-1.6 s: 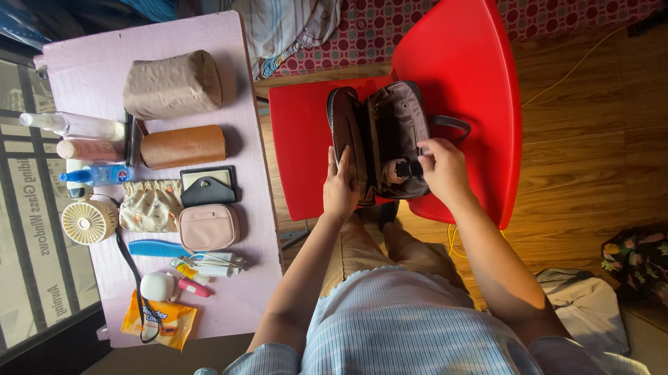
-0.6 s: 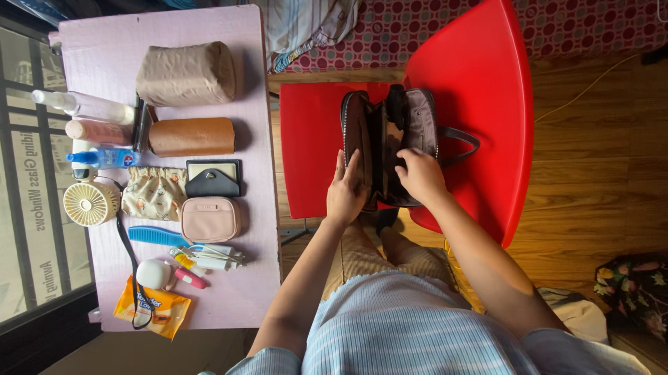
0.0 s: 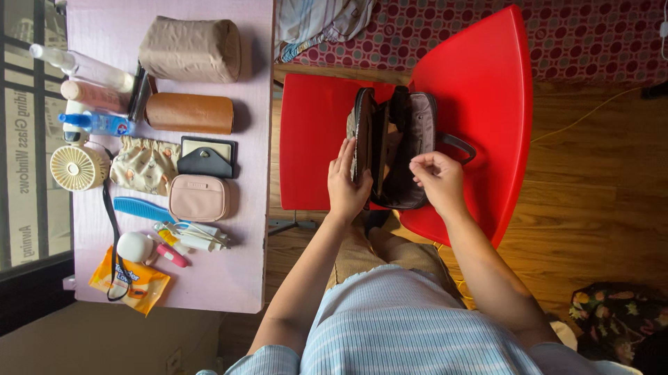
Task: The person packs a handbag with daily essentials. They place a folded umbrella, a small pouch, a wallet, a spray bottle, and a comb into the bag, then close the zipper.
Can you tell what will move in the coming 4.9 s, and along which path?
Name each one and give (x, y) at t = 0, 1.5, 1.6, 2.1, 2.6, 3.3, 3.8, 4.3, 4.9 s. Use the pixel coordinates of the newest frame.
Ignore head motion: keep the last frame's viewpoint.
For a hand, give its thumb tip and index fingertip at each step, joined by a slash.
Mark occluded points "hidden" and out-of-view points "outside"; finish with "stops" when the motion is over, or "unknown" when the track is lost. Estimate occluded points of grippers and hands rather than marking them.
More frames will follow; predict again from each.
cream patterned handbag with brown lining: (392, 148) (371, 147) (371, 147) (371, 147) (371, 147) (371, 147) (353, 151) (346, 148) (370, 146)
large beige zip pouch: (191, 50) (157, 36) (164, 33) (167, 25) (146, 39) (316, 98) (378, 126) (362, 128) (346, 134)
left hand: (365, 173)/(352, 139) (172, 69)/(129, 50) (168, 56)/(129, 39) (178, 52)/(151, 40) (157, 44)/(135, 41) (288, 103)/(278, 76) (326, 146)/(321, 139) (317, 148)/(312, 138) (315, 150)/(307, 143)
right hand: (412, 163)/(413, 162) (229, 47)/(249, 32) (235, 41)/(258, 29) (217, 42)/(230, 27) (209, 85)/(217, 42) (324, 138)/(363, 90) (370, 152)/(414, 125) (357, 156)/(400, 130) (345, 163)/(373, 137)

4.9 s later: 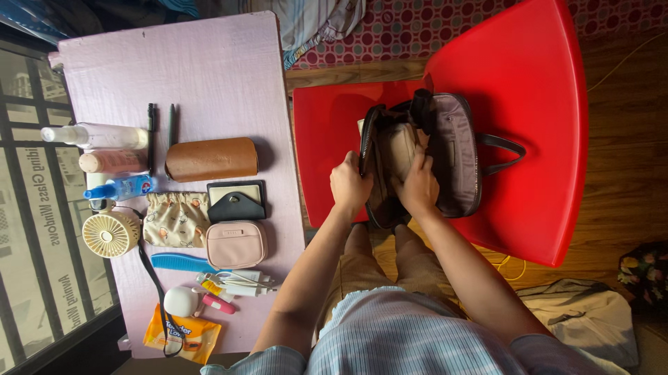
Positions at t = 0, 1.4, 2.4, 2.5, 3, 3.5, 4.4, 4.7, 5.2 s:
cream patterned handbag with brown lining: (420, 156) (430, 158) (412, 155) (409, 155) (410, 152) (417, 152) (421, 156) (420, 158) (411, 173)
peach and black folded umbrella: (423, 115) (423, 115) (413, 109) (412, 109) (424, 152) (423, 161) (426, 168) (426, 168) hidden
left hand: (366, 173)/(357, 168) (373, 173)/(364, 169) (379, 163)/(368, 159) (379, 163)/(367, 158) (381, 161)/(368, 157) (387, 164)/(374, 161) (406, 195)/(384, 171) (399, 191)/(393, 185) (359, 202)/(357, 203)
right hand: (394, 177)/(421, 147) (394, 163)/(391, 167) (402, 109)/(421, 85) (405, 113)/(421, 94) (422, 174)/(438, 167) (427, 209)/(429, 193) (448, 199)/(454, 180) (458, 177)/(460, 172) (383, 187)/(383, 185)

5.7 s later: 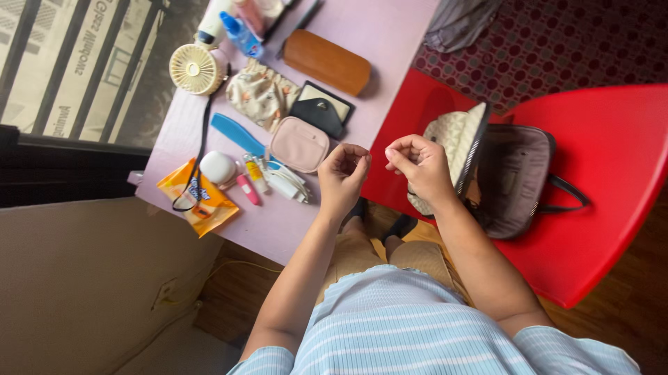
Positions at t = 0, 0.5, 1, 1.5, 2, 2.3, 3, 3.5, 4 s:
brown leather glasses case: (327, 63) (327, 63) (327, 63) (327, 63) (327, 63) (327, 63) (340, 93) (346, 97) (374, 134)
left hand: (368, 155)/(366, 155) (307, 147)/(305, 147) (241, 153)/(241, 152) (237, 164)/(237, 163) (290, 140)/(290, 135) (307, 134)/(308, 129) (315, 120)/(315, 115) (335, 120)/(323, 115) (379, 144)/(371, 121)
right hand: (390, 151)/(389, 151) (332, 145)/(333, 144) (311, 141)/(312, 141) (293, 149)/(295, 148) (323, 127)/(325, 128) (350, 110)/(354, 94) (350, 128)/(368, 85) (356, 127)/(367, 91) (384, 171)/(389, 146)

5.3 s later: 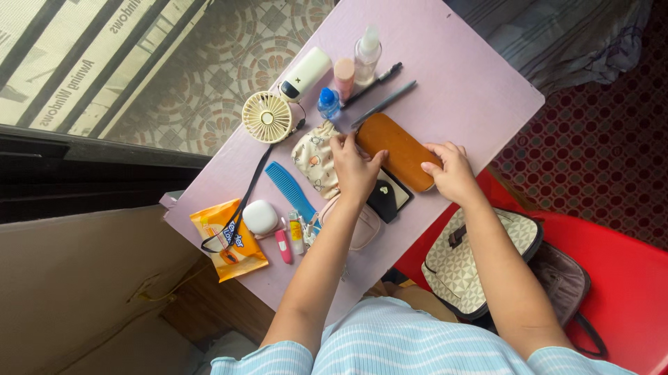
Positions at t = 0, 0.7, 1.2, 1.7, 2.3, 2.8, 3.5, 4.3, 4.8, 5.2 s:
cream patterned handbag with brown lining: (506, 269) (506, 269) (506, 269) (506, 269) (520, 269) (522, 265) (528, 271) (535, 274) (542, 274) (543, 276)
clear spray bottle: (366, 57) (366, 64) (412, 95) (514, 207) (587, 280) (547, 280) (515, 229) (516, 220) stops
left hand: (384, 153)/(356, 134) (348, 103)/(330, 76) (381, 120)/(371, 92) (481, 210)/(503, 179) (511, 261)/(516, 209) (480, 240)/(495, 216) (480, 245)/(492, 218) (478, 244)/(490, 220) (483, 246)/(499, 221) (485, 242)/(500, 220)
right hand: (424, 165)/(423, 146) (349, 76)/(359, 34) (398, 109)/(419, 73) (518, 221)/(553, 183) (585, 293)/(611, 287) (538, 289)/(560, 284) (512, 248)/(511, 233) (481, 234)/(489, 223) (483, 247)/(464, 258) (460, 262)/(455, 260)

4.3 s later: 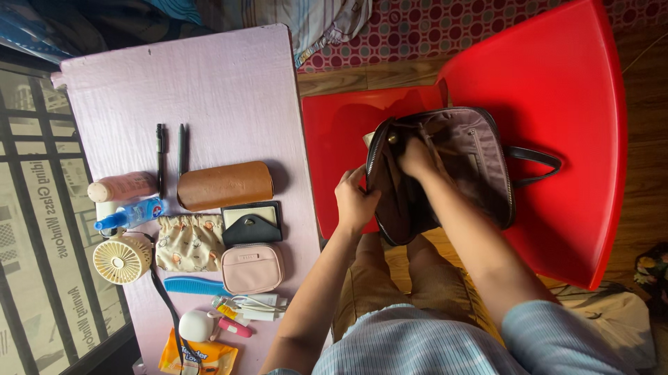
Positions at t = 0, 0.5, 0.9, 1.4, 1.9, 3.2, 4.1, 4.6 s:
cream patterned handbag with brown lining: (438, 173) (441, 169) (442, 171) (438, 164) (429, 167) (391, 214) stops
pink bottle: (121, 187) (121, 187) (121, 187) (121, 187) (121, 187) (121, 187) (157, 184) (336, 158)
small blue spray bottle: (132, 216) (132, 216) (132, 216) (132, 216) (132, 216) (130, 226) (162, 222) (305, 196)
left hand: (373, 192)/(365, 163) (376, 190)/(373, 158) (374, 187)/(372, 157) (386, 192)/(376, 160) (386, 195)/(374, 161) (128, 238)/(91, 237) (154, 232)/(126, 226) (308, 212)/(297, 195)
right hand: (403, 155)/(403, 139) (414, 164)/(413, 182) (413, 188)/(410, 188) (415, 224)/(415, 218) (411, 206)/(411, 197) (137, 215)/(120, 200) (132, 216)/(134, 180) (327, 173)/(337, 150)

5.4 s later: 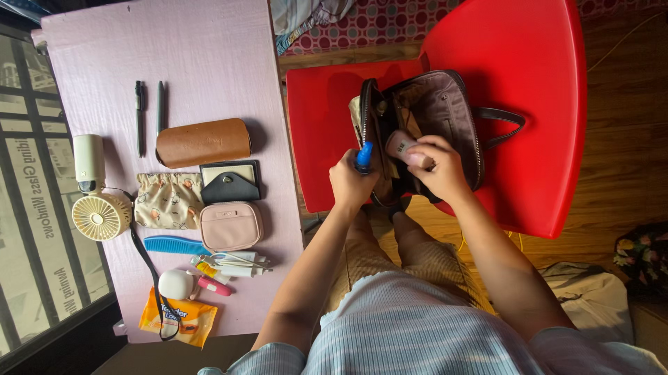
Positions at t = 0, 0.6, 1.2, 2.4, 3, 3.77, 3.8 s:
pink bottle: (408, 150) (401, 173) (403, 194) hidden hidden hidden hidden
small blue spray bottle: (363, 159) (355, 159) (355, 160) (352, 160) (395, 166) (403, 130) (402, 128)
left hand: (374, 170)/(363, 160) (365, 172)/(354, 162) (366, 172)/(356, 164) (366, 171)/(355, 162) (383, 179)/(385, 146) (363, 144)/(352, 115) (362, 143)/(353, 114)
right hand: (409, 170)/(411, 152) (418, 181)/(403, 174) (399, 193)/(407, 180) (409, 207)/(406, 205) (393, 175)/(392, 160) (408, 137)/(413, 129) (407, 135)/(412, 128)

